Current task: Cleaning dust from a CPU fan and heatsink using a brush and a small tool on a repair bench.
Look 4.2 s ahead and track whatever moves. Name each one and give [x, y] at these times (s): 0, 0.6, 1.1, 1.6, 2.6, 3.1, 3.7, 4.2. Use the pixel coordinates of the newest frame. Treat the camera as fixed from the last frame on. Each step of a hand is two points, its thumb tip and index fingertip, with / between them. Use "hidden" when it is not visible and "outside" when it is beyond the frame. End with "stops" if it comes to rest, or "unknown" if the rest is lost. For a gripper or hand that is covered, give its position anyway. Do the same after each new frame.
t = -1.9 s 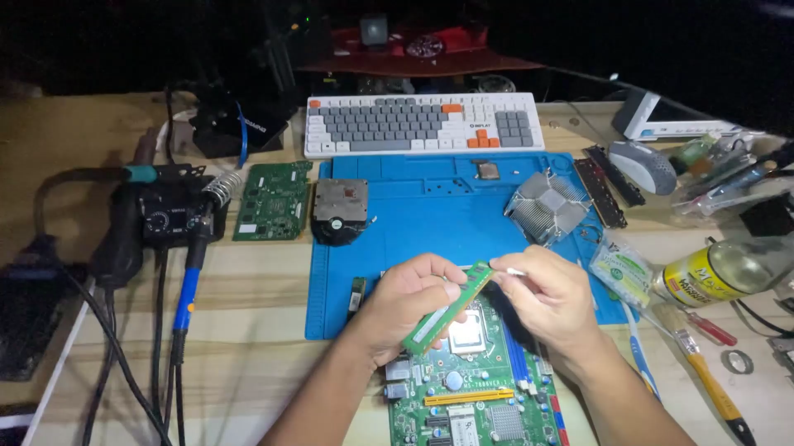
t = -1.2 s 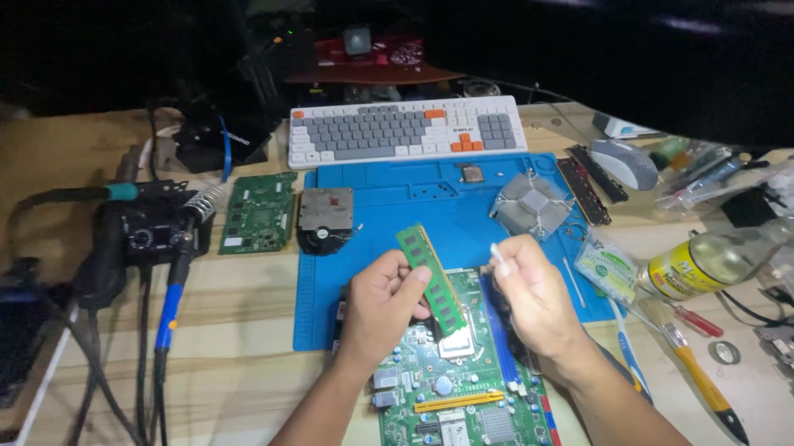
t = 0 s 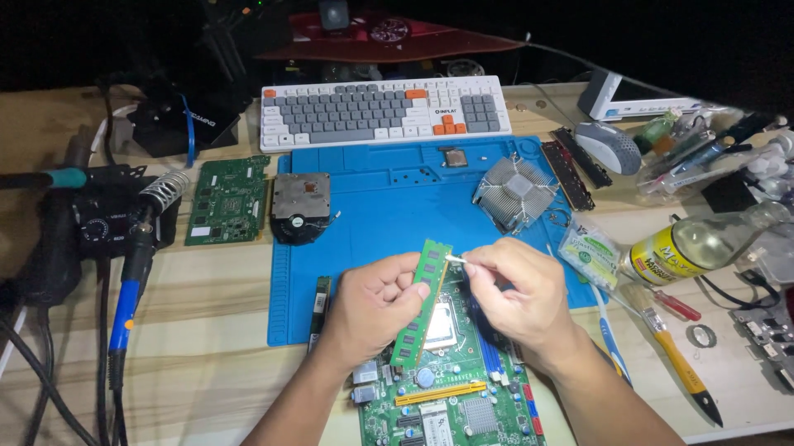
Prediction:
wide green RAM stick: [421, 304] [419, 302] [414, 297] [410, 292] [403, 284] stops
white cotton swab: [466, 261] [459, 281] [443, 302] [436, 314] [425, 342] [425, 340] [433, 332] [426, 335]
left hand: [423, 289]/[436, 278] [419, 288]/[433, 265] [410, 282]/[420, 255] [405, 277]/[412, 249] [402, 273]/[407, 241] stops
right hand: [467, 259]/[461, 270] [457, 275]/[456, 288] [444, 299]/[445, 310] [436, 315]/[441, 330] [437, 345]/[440, 349] [436, 342]/[437, 344] [442, 336]/[448, 342] [437, 339]/[457, 347]

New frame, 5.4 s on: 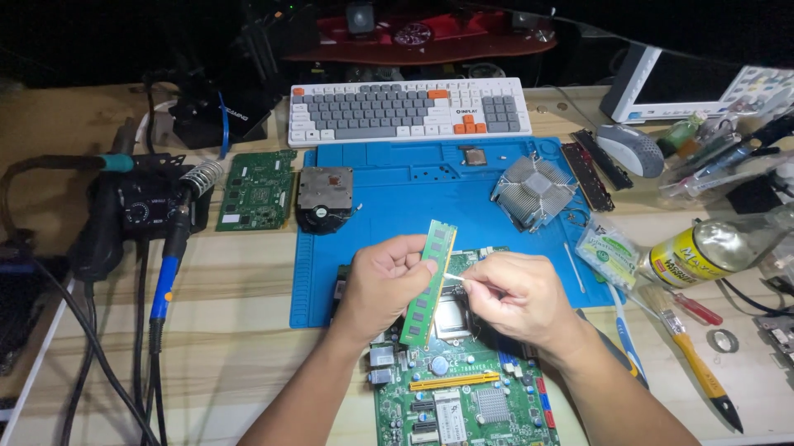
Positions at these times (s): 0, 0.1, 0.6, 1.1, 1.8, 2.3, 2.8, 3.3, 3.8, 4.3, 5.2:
wide green RAM stick: [428, 284] [428, 285] [429, 288] [430, 293] [434, 294] [433, 293] [431, 292] [427, 289] [424, 283] [421, 278] [413, 271]
white cotton swab: [463, 279] [463, 277] [471, 271] [484, 251] [477, 269] [482, 255] [473, 267] [463, 282] [454, 293] [445, 313] [452, 317]
left hand: [429, 266]/[437, 245] [429, 267]/[437, 246] [430, 271]/[440, 252] [437, 280]/[447, 255] [439, 281]/[449, 255] [439, 283]/[449, 255] [437, 279]/[447, 253] [432, 274]/[441, 251] [427, 266]/[436, 248] [422, 260]/[429, 239] [416, 258]/[423, 233]
right hand: [465, 277]/[464, 290] [464, 276]/[462, 289] [471, 268]/[465, 279] [484, 254]/[479, 263] [477, 266]/[477, 279] [484, 255]/[476, 267] [472, 264]/[470, 278] [461, 276]/[466, 292] [451, 287]/[464, 305] [440, 310]/[459, 327] [457, 316]/[451, 330]

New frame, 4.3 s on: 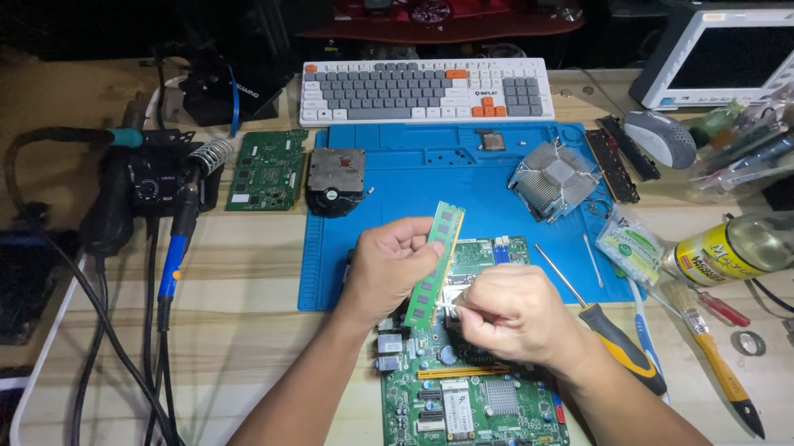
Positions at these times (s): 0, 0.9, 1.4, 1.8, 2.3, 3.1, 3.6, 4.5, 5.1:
wide green RAM stick: [434, 266] [426, 260] [343, 224] [297, 294] [299, 283] [296, 304] [293, 318] stops
slim green RAM stick: [352, 271] [352, 271] [352, 271] [352, 271] [352, 271] [346, 266] [454, 269] [445, 277] [445, 280]
white cotton swab: [459, 305] [465, 308] [458, 286] [455, 269] [463, 255] [473, 258] [503, 231] [500, 245] [487, 255]
left hand: [436, 249]/[443, 227] [429, 247]/[438, 220] [342, 208]/[347, 187] [299, 284]/[297, 265] [311, 290]/[301, 277] [345, 272]/[334, 256] [447, 269]/[455, 248] [440, 276]/[457, 253] [442, 277]/[457, 252]
right hand: [454, 301]/[473, 319] [471, 308]/[464, 322] [467, 285]/[458, 299] [462, 278]/[453, 287] [469, 264]/[457, 270] [483, 265]/[470, 268] [512, 233]/[500, 232] [498, 243]/[497, 253] [491, 257]/[490, 265]

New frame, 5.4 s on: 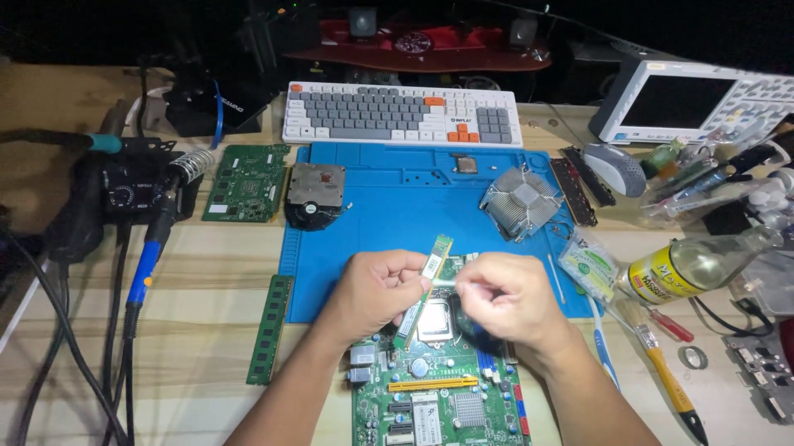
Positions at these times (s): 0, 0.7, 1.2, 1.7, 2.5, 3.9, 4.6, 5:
slim green RAM stick: [423, 292] [417, 287] [413, 280] [416, 279] [417, 263] [420, 290] [421, 300] [423, 302]
white cotton swab: [454, 284] [442, 299] [434, 316] [435, 316] [493, 248] [471, 265] [468, 262] [463, 273]
left hand: [417, 291]/[433, 266] [414, 283]/[426, 259] [411, 276]/[420, 252] [414, 275]/[422, 253] [416, 263]/[423, 249] [422, 268]/[421, 245] [425, 283]/[430, 254] [428, 288]/[438, 259]
right hand: [459, 282]/[459, 294] [448, 299]/[451, 311] [437, 316]/[440, 327] [440, 313]/[442, 326] [492, 258]/[485, 250] [477, 265]/[468, 265] [470, 263]/[466, 271] [467, 271]/[461, 278]

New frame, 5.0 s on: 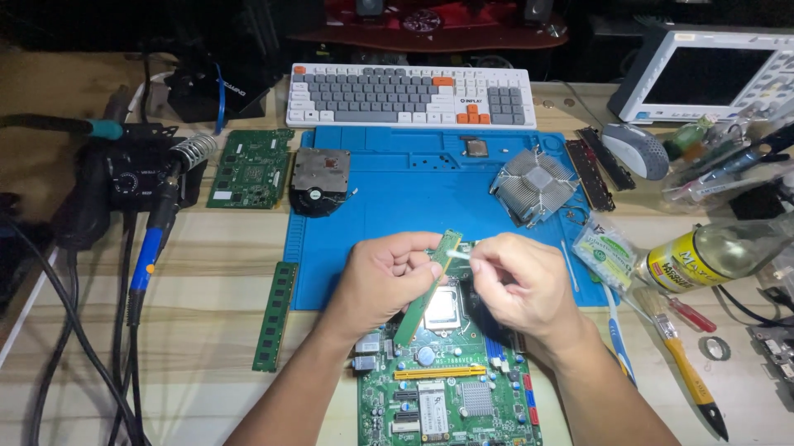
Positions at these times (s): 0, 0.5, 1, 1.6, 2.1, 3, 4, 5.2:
slim green RAM stick: [428, 287] [426, 286] [425, 283] [421, 278] [422, 277] [422, 276] [412, 257] [308, 310]
white cotton swab: [469, 258] [472, 251] [452, 279] [444, 291] [440, 294] [429, 334] [541, 291] hidden
left hand: [433, 274]/[444, 244] [432, 273]/[441, 241] [423, 266]/[435, 235] [423, 259]/[427, 229] [423, 259]/[427, 228] [423, 256]/[432, 229] [416, 234]/[413, 223] [302, 302]/[300, 285]
right hand: [473, 256]/[467, 264] [476, 255]/[472, 261] [453, 276]/[457, 288] [446, 288]/[448, 298] [441, 296]/[443, 305] [445, 340]/[450, 342] [551, 297]/[543, 297] unknown

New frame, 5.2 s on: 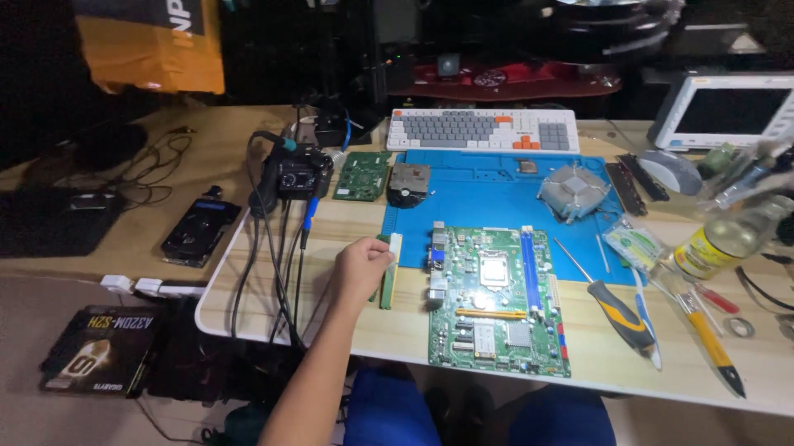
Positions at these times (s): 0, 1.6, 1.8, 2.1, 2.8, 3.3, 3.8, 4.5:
green motherboard: [495, 299] [495, 299] [495, 299] [495, 299] [491, 302] [490, 303] [474, 259] [485, 210]
aluminium CPU heatsink with fan: [573, 193] [573, 193] [573, 193] [573, 193] [573, 193] [573, 193] [573, 193] [629, 163]
left hand: [389, 260]/[387, 251] [387, 301]/[385, 294] [384, 303]/[384, 294] [386, 307]/[387, 300] [457, 307]/[422, 272] [449, 303]/[419, 271] [428, 255]/[411, 233] [447, 197]/[433, 186]

